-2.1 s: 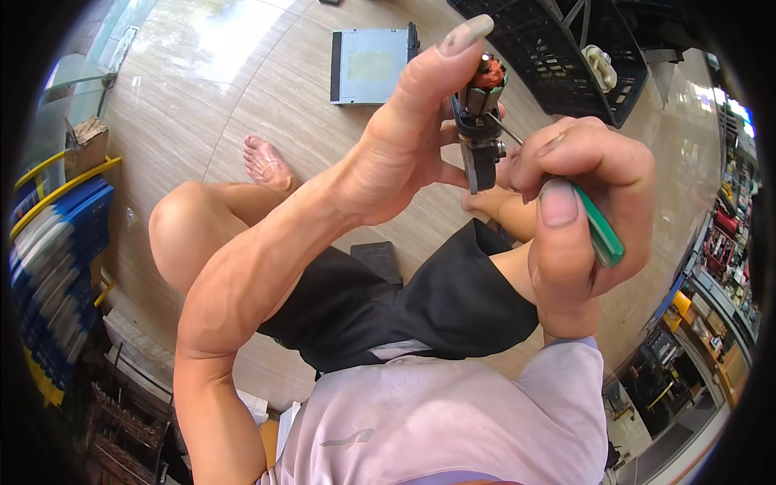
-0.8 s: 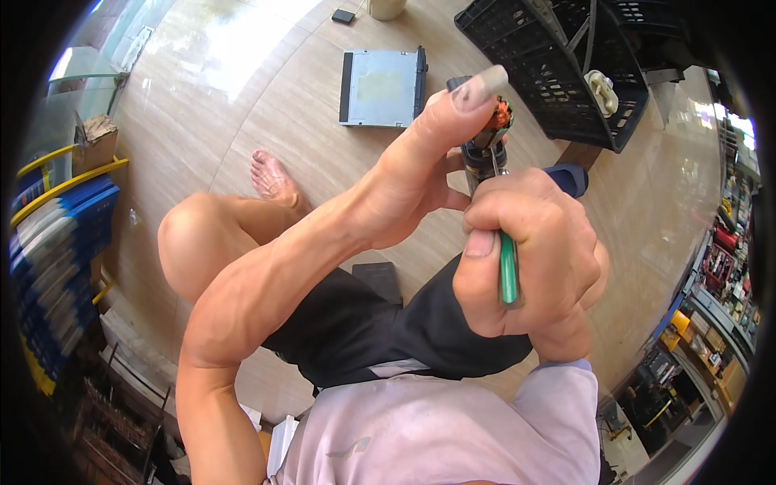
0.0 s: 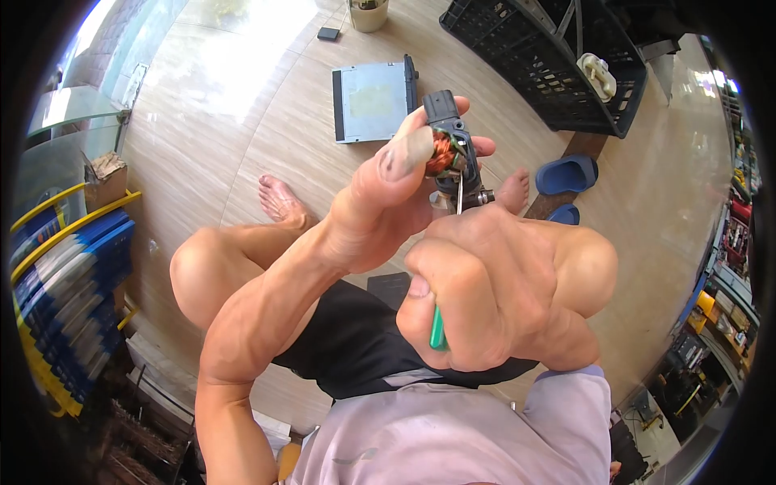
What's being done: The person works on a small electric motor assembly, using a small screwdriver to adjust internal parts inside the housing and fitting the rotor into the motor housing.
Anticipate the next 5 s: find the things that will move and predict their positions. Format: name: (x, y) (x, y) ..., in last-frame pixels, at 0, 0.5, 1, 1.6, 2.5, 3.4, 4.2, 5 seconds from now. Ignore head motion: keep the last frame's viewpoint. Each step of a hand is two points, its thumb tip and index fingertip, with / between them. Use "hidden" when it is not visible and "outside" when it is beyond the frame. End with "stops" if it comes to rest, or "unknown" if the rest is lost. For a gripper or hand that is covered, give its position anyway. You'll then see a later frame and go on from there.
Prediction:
black motor housing: (461, 176) (468, 173) (472, 171) (472, 169) (456, 159) (429, 171) (441, 179) (435, 183)
copper-wound rotor: (444, 155) (455, 153) (442, 129) (439, 120) (433, 107) hidden hidden (430, 106)
small green-handled screwdriver: (445, 279) (440, 272) (438, 256) (420, 254) (423, 237) (504, 226) (487, 235) (533, 256)
left hand: (387, 116)/(470, 114) (422, 112)/(471, 114) (442, 143)/(470, 114) (405, 109)/(464, 119) (439, 104)/(462, 120) (424, 103)/(461, 99) (468, 115)/(478, 129) (436, 118)/(491, 100)
right hand: (437, 265)/(435, 250) (437, 254)/(435, 234) (436, 244)/(432, 226) (410, 211)/(428, 235) (416, 222)/(420, 214) (483, 219)/(474, 207) (471, 226)/(456, 214) (512, 254)/(498, 235)

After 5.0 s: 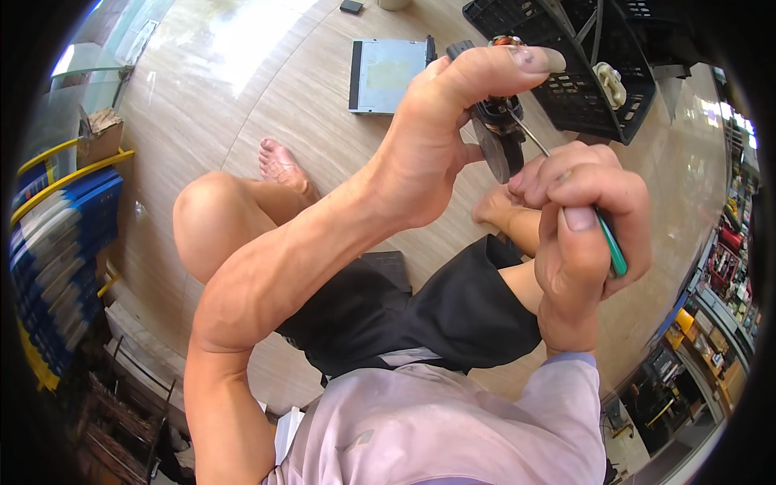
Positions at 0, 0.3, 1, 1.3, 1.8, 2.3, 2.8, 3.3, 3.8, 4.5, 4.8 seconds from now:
black motor housing: (497, 129) (497, 133) (503, 133) (517, 131) (514, 123) (514, 123) (492, 123) (488, 132) (497, 118) stops
copper-wound rotor: (503, 58) (510, 58) (540, 69) (533, 85) (518, 74) (528, 63) (528, 85) (540, 103) (546, 103) (525, 92) (507, 70)
small green-handled screwdriver: (586, 204) (562, 185) (560, 174) (589, 170) (604, 196) (588, 183) (530, 196) (532, 196) (566, 187) (566, 228) (570, 214)
left hand: (527, 61)/(547, 70) (531, 67)/(537, 77) (534, 73)/(540, 95) (534, 77)/(547, 89) (501, 47)/(518, 63) (512, 52)/(529, 64) (505, 43)/(526, 56) (506, 52)/(512, 62) (483, 61)/(499, 70) (466, 43)/(489, 50) (462, 45)/(486, 47)
right hand: (566, 202)/(555, 181) (552, 184)/(531, 162) (547, 165)/(530, 153) (581, 173)/(556, 159) (594, 198)/(580, 177) (570, 189)/(559, 159) (501, 187)/(499, 165) (500, 182)/(497, 163) (550, 188)/(532, 165) (521, 218)/(537, 202) (529, 207)/(541, 191)

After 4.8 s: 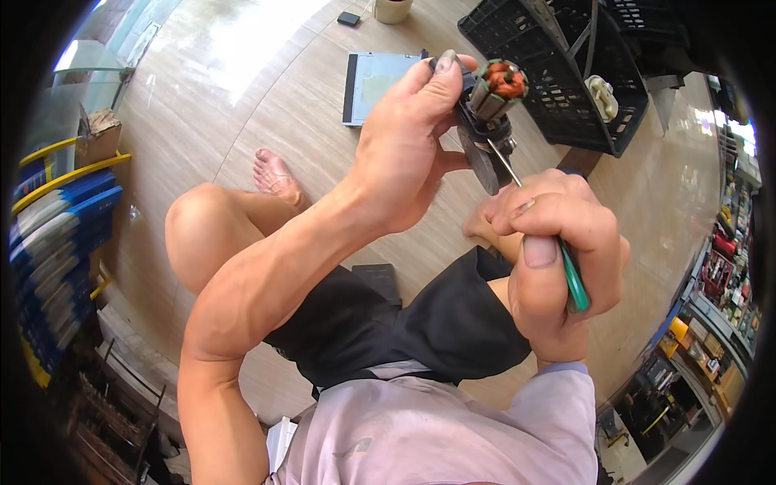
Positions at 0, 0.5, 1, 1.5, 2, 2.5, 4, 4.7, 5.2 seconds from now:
black motor housing: (484, 133) (482, 136) (467, 132) (466, 136) (487, 144) (492, 142) (466, 179) (451, 217) (446, 219)
copper-wound rotor: (497, 91) (500, 95) (497, 95) (507, 112) (522, 127) (526, 125) (501, 124) (519, 186) (507, 182)
small green-handled screwdriver: (552, 235) (552, 216) (537, 215) (510, 222) (542, 228) (554, 255) (573, 165) (569, 206) (556, 207)
left hand: (453, 67)/(477, 67) (449, 71)/(477, 74) (435, 61)/(467, 70) (441, 69)/(464, 75) (468, 82)/(490, 85) (471, 75)/(494, 80) (472, 109)/(502, 128) (495, 126)/(508, 191) (486, 142)/(493, 197)
right hand: (512, 228)/(523, 214) (524, 211)/(520, 194) (512, 214)/(508, 197) (484, 215)/(479, 191) (528, 218)/(508, 196) (537, 257)/(527, 231) (496, 155)/(492, 101) (508, 214)/(515, 149) (501, 201)/(503, 148)

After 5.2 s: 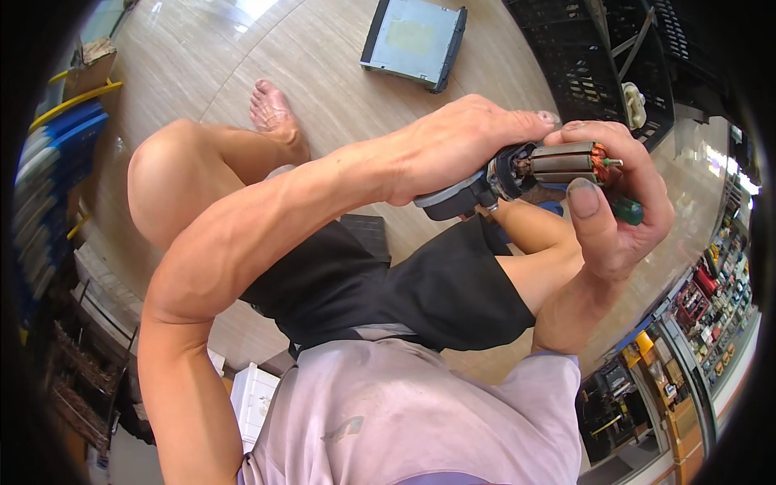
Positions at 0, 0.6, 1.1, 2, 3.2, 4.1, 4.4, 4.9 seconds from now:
black motor housing: (485, 184) (473, 153) (472, 155) (472, 157) (489, 168) (474, 166) (478, 159) (476, 157)
copper-wound rotor: (566, 162) (528, 111) (525, 110) (531, 133) (540, 159) (522, 141) (528, 134) (529, 132)
small green-handled screwdriver: (618, 206) (619, 194) (576, 213) (528, 207) (509, 225) (551, 214) (552, 230) (551, 219)
left hand: (552, 114)/(539, 173) (494, 66)/(514, 112) (490, 65)/(519, 117) (490, 80)/(500, 118) (500, 97)/(484, 145) (492, 93)/(507, 131) (493, 86)/(507, 127) (494, 80)/(506, 123)
right hand: (564, 182)/(576, 126) (683, 281)/(628, 148) (604, 339)/(569, 198) (494, 281)/(523, 203) (478, 213)/(497, 206) (525, 213)/(531, 194) (561, 285)/(543, 217) (561, 291)/(546, 212)

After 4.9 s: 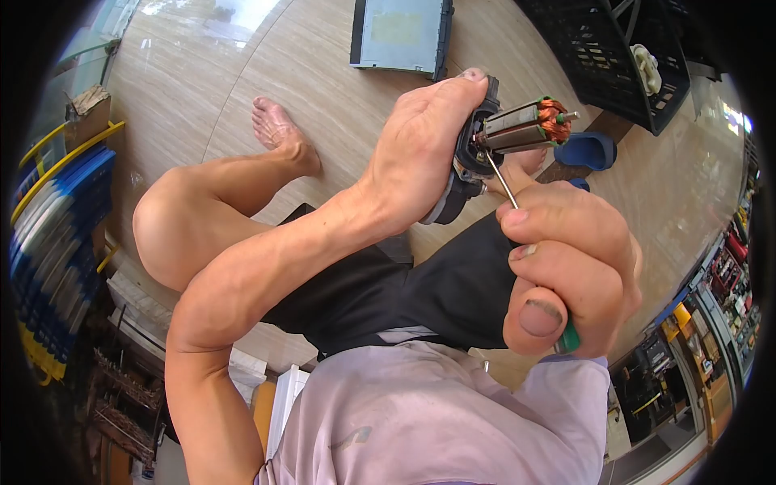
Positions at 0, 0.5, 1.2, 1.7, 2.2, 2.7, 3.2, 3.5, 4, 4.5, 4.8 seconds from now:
black motor housing: (467, 164) (457, 168) (449, 169) (446, 162) (456, 163) (456, 163) (451, 180) (445, 186) (442, 170) stops
copper-wound rotor: (525, 126) (500, 101) (501, 125) (504, 152) (543, 150) (540, 135) (532, 150) (525, 158) (517, 119) (517, 122) (516, 128)
small green-handled screwdriver: (537, 257) (612, 208) (637, 163) (564, 190) (608, 199) (614, 181) (608, 198) (601, 203) (607, 225) (522, 257) (520, 258)
left hand: (472, 72)/(498, 118) (466, 73)/(506, 124) (466, 81)/(497, 128) (460, 84)/(458, 131) (481, 98)/(484, 114) (484, 85)/(497, 129) (480, 105)/(489, 153) (477, 108)/(488, 163) (454, 90)/(484, 133) (444, 85)/(474, 109) (444, 80)/(461, 138)
right hand: (537, 354)/(536, 241) (700, 256)/(625, 199) (700, 142)/(613, 97) (462, 166)/(487, 117) (504, 173)/(530, 103) (528, 178)/(532, 92) (537, 196)/(531, 105) (529, 217)/(521, 114) (689, 348)/(604, 175) (524, 392)/(521, 224) (513, 371)/(517, 222)

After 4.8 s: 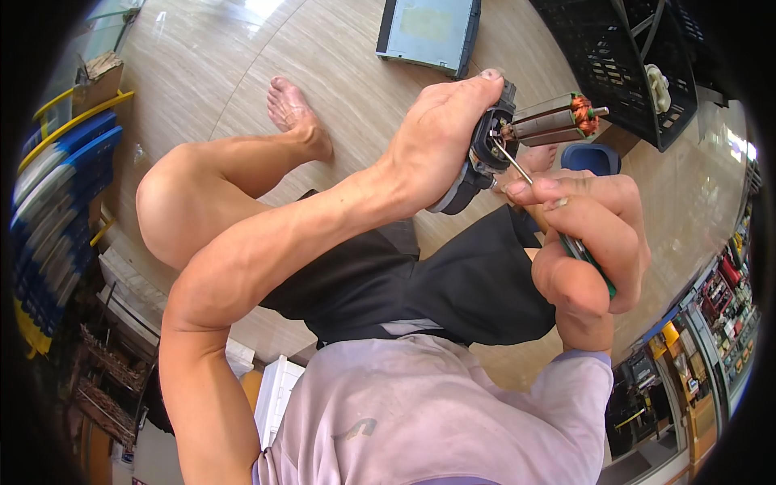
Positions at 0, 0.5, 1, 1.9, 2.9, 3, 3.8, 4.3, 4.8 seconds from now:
black motor housing: (481, 155) (487, 155) (485, 152) (484, 153) (494, 153) (495, 154) (495, 155) (498, 174) (499, 173)
copper-wound rotor: (552, 122) (556, 126) (554, 123) (548, 127) (553, 126) (556, 129) (549, 98) (564, 120) (552, 123)
small green-handled screwdriver: (566, 230) (561, 238) (552, 238) (549, 232) (568, 224) (566, 227) (570, 214) (568, 222) (563, 221)
left hand: (491, 70)/(499, 126) (495, 70)/(495, 125) (496, 66)/(507, 125) (495, 70)/(499, 124) (508, 78)/(524, 121) (504, 67)/(509, 127) (525, 42)/(531, 111) (579, 61)/(574, 117) (571, 66)/(558, 114)
right hand: (564, 335)/(558, 202) (527, 269)/(551, 207) (516, 235)/(547, 207) (528, 273)/(541, 204) (587, 282)/(552, 202) (593, 288)/(549, 201) (575, 204)/(548, 181) (567, 208)/(544, 190) (553, 212)/(540, 195)

